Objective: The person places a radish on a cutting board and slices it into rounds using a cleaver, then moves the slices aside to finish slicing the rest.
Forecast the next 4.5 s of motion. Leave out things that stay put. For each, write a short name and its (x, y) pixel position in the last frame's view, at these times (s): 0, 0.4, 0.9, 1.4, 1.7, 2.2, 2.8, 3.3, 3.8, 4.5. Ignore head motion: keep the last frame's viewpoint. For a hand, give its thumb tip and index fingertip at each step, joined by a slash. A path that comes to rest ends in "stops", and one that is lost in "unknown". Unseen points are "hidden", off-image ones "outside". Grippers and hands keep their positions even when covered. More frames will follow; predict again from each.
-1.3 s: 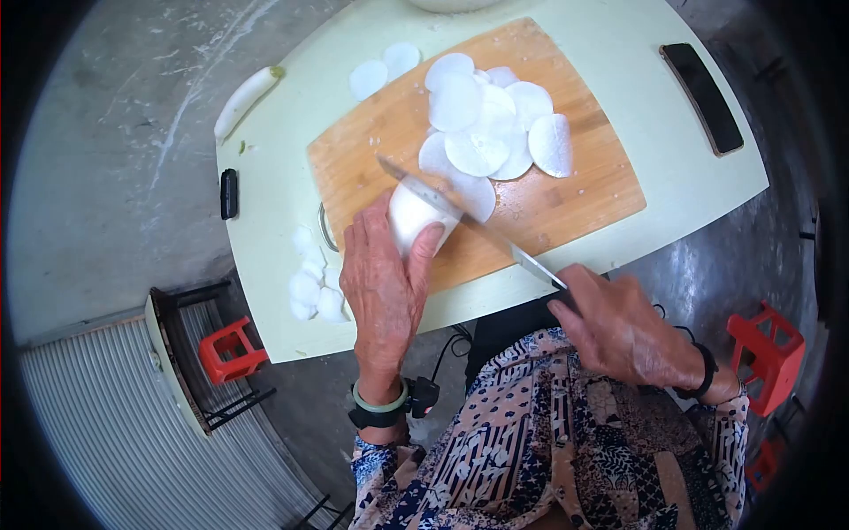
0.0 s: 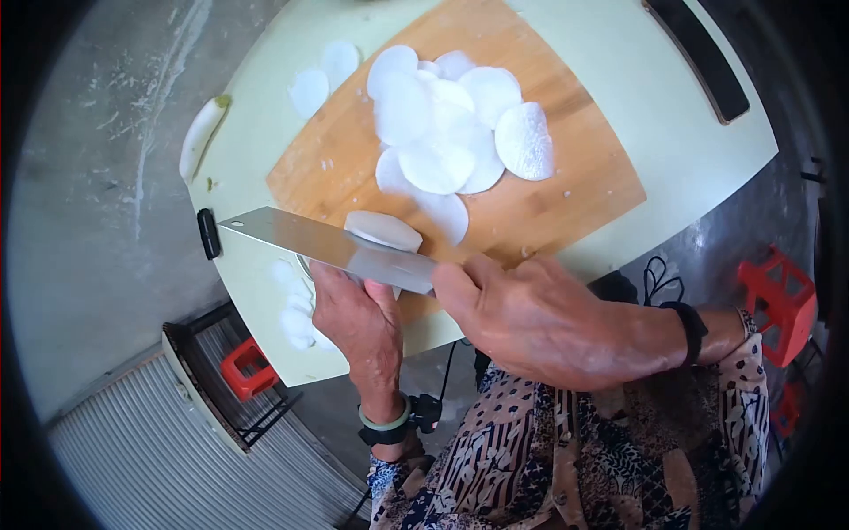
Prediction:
steel cleaver: (338, 248) (362, 254) (377, 251) (375, 232) (333, 231) (406, 210) (404, 282) (324, 249) (316, 229) (338, 231)
round white radish slice: hidden hidden hidden (398, 215) (388, 180) (369, 145) stops
left hand: (377, 258)/(332, 237) (368, 262)/(328, 241) (369, 252)/(339, 248) (384, 248)/(337, 244) (402, 249)/(350, 247) (370, 252)/(338, 235) (379, 264)/(337, 257) (363, 259)/(334, 254) (373, 249)/(336, 254) (376, 250)/(335, 253)
right hand: (480, 313)/(475, 290) (491, 319)/(491, 297) (492, 311)/(499, 300) (506, 308)/(489, 271) (437, 282)/(406, 243) (510, 286)/(517, 257) (536, 359)/(535, 339) (457, 309)/(454, 289) (447, 289)/(437, 268) (443, 285)/(428, 261)

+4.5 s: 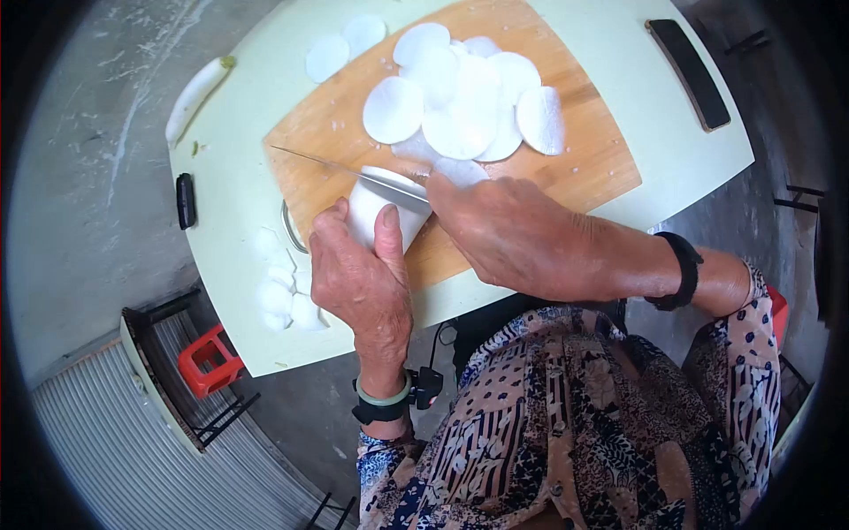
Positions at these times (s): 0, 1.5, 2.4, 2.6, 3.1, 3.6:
steel cleaver: (358, 176) (426, 251) (392, 233) (335, 182) (389, 202) (417, 207)
round white radish slice: (395, 179) (457, 159) stops
left hand: (388, 207)/(341, 208) (383, 239)/(352, 222) (382, 226)/(346, 221) (389, 221)/(349, 214) (385, 213)/(347, 208) (384, 206)/(350, 209)
right hand: (461, 241)/(448, 216) (560, 328)/(556, 303) (523, 310)/(526, 289) (465, 259)/(464, 236) (497, 274)/(503, 256) (528, 282)/(516, 250)

